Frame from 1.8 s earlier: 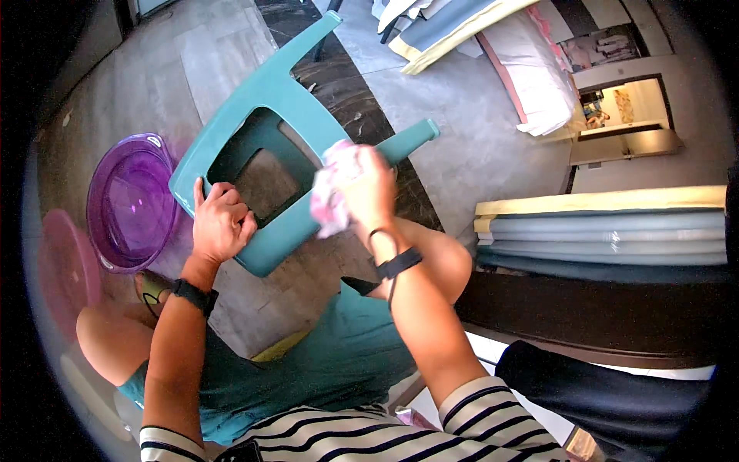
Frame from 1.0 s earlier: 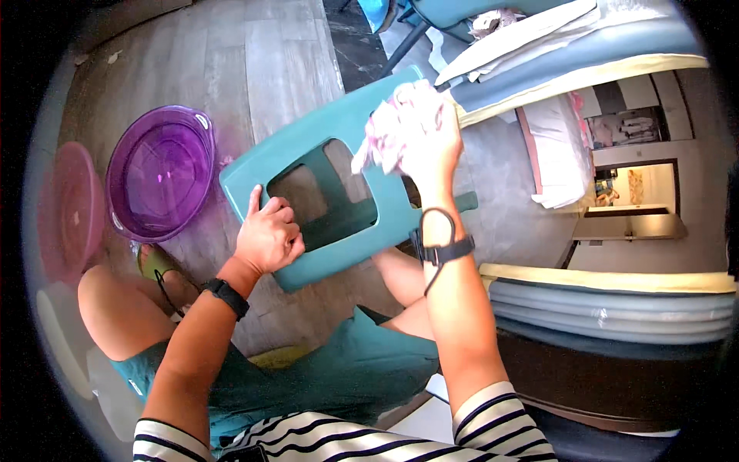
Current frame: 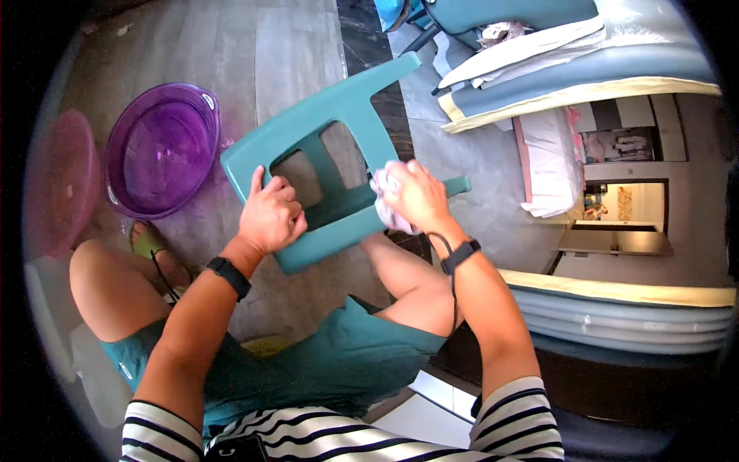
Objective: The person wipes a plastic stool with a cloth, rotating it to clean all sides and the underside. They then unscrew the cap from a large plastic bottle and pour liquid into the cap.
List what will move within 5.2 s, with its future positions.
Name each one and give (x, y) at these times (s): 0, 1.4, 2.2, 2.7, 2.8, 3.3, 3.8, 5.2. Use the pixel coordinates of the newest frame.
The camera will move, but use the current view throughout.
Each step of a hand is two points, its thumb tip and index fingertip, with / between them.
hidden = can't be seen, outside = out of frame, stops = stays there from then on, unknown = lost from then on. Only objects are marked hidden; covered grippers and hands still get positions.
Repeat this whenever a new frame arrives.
teal plastic stool: (327, 170) (326, 159) (316, 156) (314, 163) (313, 168) (321, 170) stops
pink and white cloth: (390, 196) (390, 225) (288, 234) (368, 194) (366, 148) (268, 118) (388, 140) (290, 41)
left hand: (299, 217)/(291, 218) (248, 183)/(251, 194) (236, 163)/(238, 178) (254, 182)/(255, 196) (259, 185)/(259, 199) (252, 193)/(253, 209) (257, 192)/(258, 211) (273, 199)/(267, 218)
right hand: (388, 192)/(392, 173) (384, 217)/(391, 195) (282, 256)/(278, 224) (363, 177)/(377, 158) (362, 132)/(381, 109) (263, 137)/(269, 106) (387, 132)/(408, 123) (284, 43)/(291, 28)

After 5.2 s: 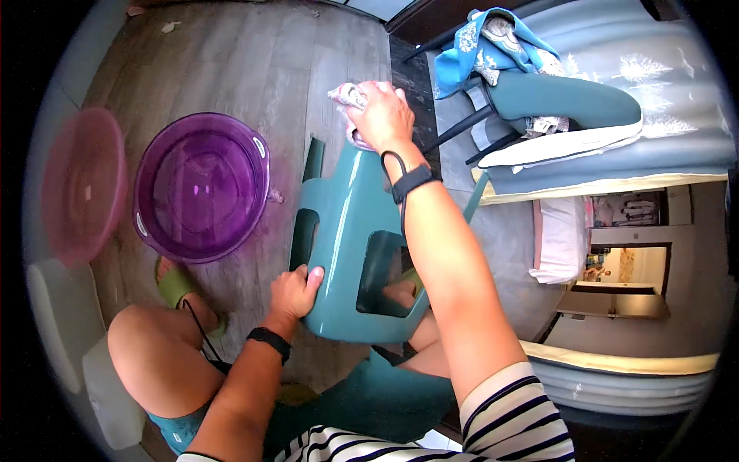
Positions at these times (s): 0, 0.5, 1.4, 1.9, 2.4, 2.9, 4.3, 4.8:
pink and white cloth: (356, 112) (359, 134) (338, 160) (348, 136) (357, 132) (345, 140) (429, 251) (382, 241)
left hand: (319, 270)/(305, 281) (312, 268)/(301, 280) (301, 269)/(294, 280) (303, 267)/(295, 278) (308, 267)/(300, 277) (305, 268)/(297, 276) (308, 236)/(295, 244) (281, 226)/(285, 220)
right hand: (349, 113)/(358, 96) (355, 138)/(370, 117) (345, 172)/(359, 145) (343, 133)/(356, 109) (343, 136)/(355, 104) (337, 156)/(349, 125) (422, 254)/(441, 231) (380, 242)/(402, 217)

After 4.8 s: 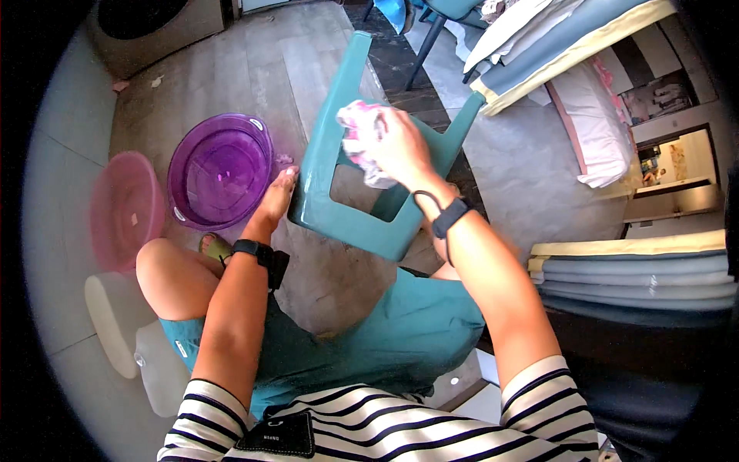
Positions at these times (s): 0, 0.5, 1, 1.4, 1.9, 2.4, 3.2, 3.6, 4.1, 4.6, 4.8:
teal plastic stool: (369, 176) (381, 154) (381, 156) (376, 151) (369, 161) (370, 167) (378, 170) (378, 169) (369, 167) stops
pink and white cloth: (365, 141) (344, 216) (395, 213) (360, 233) (389, 197) (423, 180) (409, 154) (464, 156) (454, 157) (475, 159) (464, 156)
left hand: (293, 170)/(300, 168) (298, 178)/(296, 168) (361, 224)/(357, 202) (335, 210)/(338, 201) (338, 205)/(325, 210) (347, 214)/(334, 219) (348, 215)/(337, 220) (344, 216)/(333, 221) stops
right hand: (361, 140)/(377, 116) (352, 236)/(338, 220) (399, 229)/(396, 197) (354, 258)/(345, 229) (390, 202)/(394, 178) (422, 176)/(436, 158) (413, 163)/(417, 137) (461, 159)/(468, 139) (462, 156)/(466, 138) (476, 148)/(482, 133) (461, 160)/(465, 142)

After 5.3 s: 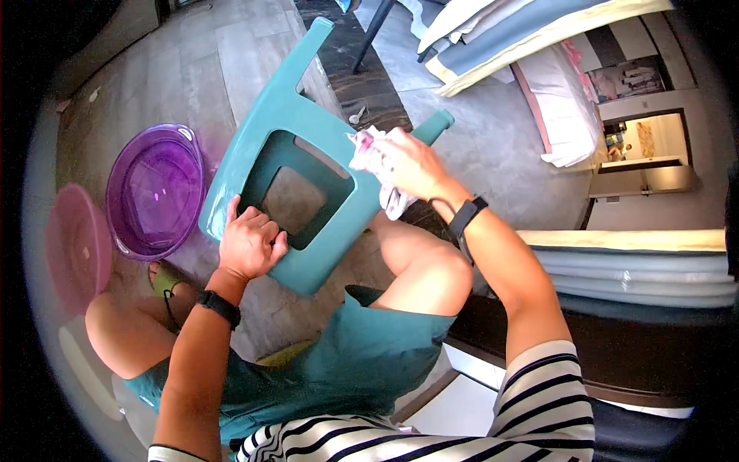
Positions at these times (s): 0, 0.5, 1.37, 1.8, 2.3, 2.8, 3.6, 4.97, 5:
teal plastic stool: (300, 176) (298, 179) (317, 170) (334, 189) (322, 181) (319, 194) (327, 177) (305, 189) (301, 188)
pink and white cloth: (378, 167) (381, 180) (465, 180) (450, 178) (366, 125) (290, 113) (296, 265) (294, 125) (303, 133)
left hand: (281, 236)/(267, 242) (285, 236)/(273, 242) (279, 211)/(259, 224) (255, 194)/(257, 219) (228, 185)/(241, 196) (230, 192)/(237, 194) (223, 191)/(229, 193) (257, 211)/(224, 184) (252, 211)/(220, 185)
right hand: (380, 176)/(372, 153) (389, 189)/(381, 163) (465, 180)/(481, 144) (446, 176)/(462, 134) (364, 125)/(359, 79) (278, 127)/(281, 94) (291, 282)/(284, 277) (288, 144)/(300, 111) (301, 149)/(314, 118)

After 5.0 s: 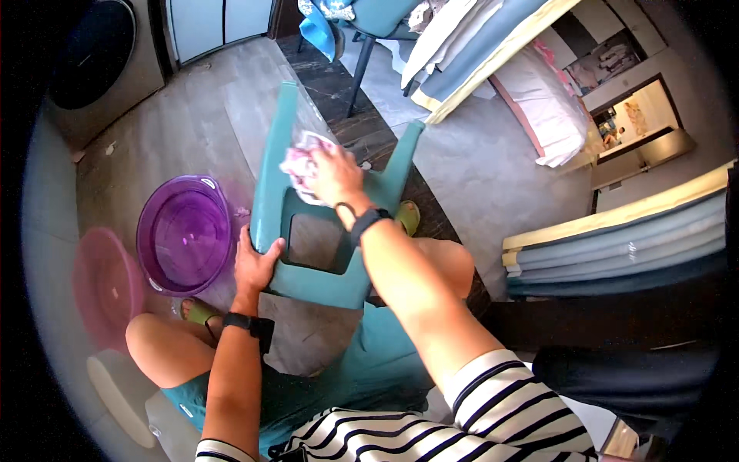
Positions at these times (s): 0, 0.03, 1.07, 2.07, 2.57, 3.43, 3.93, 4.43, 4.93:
teal plastic stool: (323, 219) (320, 219) (325, 259) (349, 144) (542, 210) (513, 276) (506, 325) stops
pink and white cloth: (307, 165) (316, 171) (278, 183) (96, 195) (99, 196) (104, 198) (109, 196) (122, 175) (141, 195)
left hand: (283, 241)/(251, 222) (279, 241)/(247, 223) (300, 214)/(292, 178) (85, 192)/(91, 179) unknown
right hand: (304, 182)/(310, 153) (316, 184)/(323, 157) (291, 188)/(285, 162) (361, 113)/(402, 88) (622, 152)/(612, 144) (572, 271)/(555, 267) (601, 224)/(598, 215) unknown

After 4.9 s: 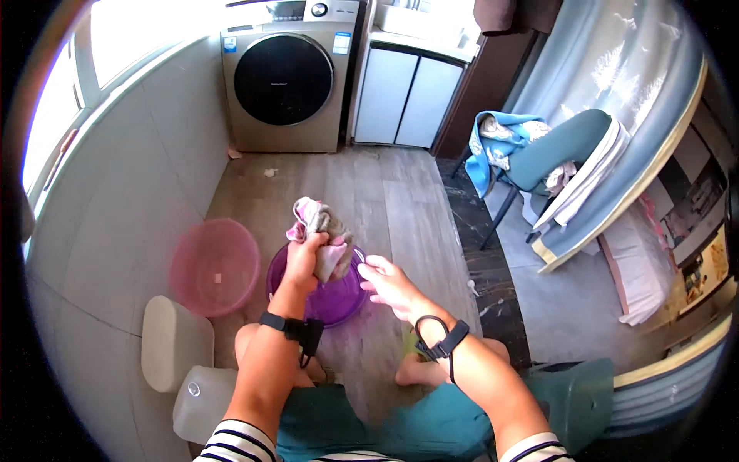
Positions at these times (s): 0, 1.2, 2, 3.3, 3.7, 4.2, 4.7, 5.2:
pink and white cloth: (322, 234) (214, 207) (314, 303) stops
large translucent plastic bottle: (206, 404) (206, 404) (206, 404) (206, 404) (206, 404) (215, 412) (220, 395) (229, 382)
small translucent bottle cap: (194, 389) (194, 389) (194, 389) (158, 377) (175, 395) (214, 376) (226, 352) (238, 333)
left hand: (323, 234)/(324, 227) (218, 205)/(219, 206) (297, 286)/(288, 280) (174, 381)/(144, 341) (195, 401)/(158, 368) (198, 426)/(185, 410) (205, 395)/(195, 380) (218, 371)/(206, 359)
right hand: (359, 265)/(364, 260) (440, 241)/(433, 240) (415, 245)/(405, 244) (189, 324)/(194, 309) (179, 377)/(179, 386) (215, 364)/(216, 378) (226, 339)/(227, 354) (237, 321)/(237, 335)

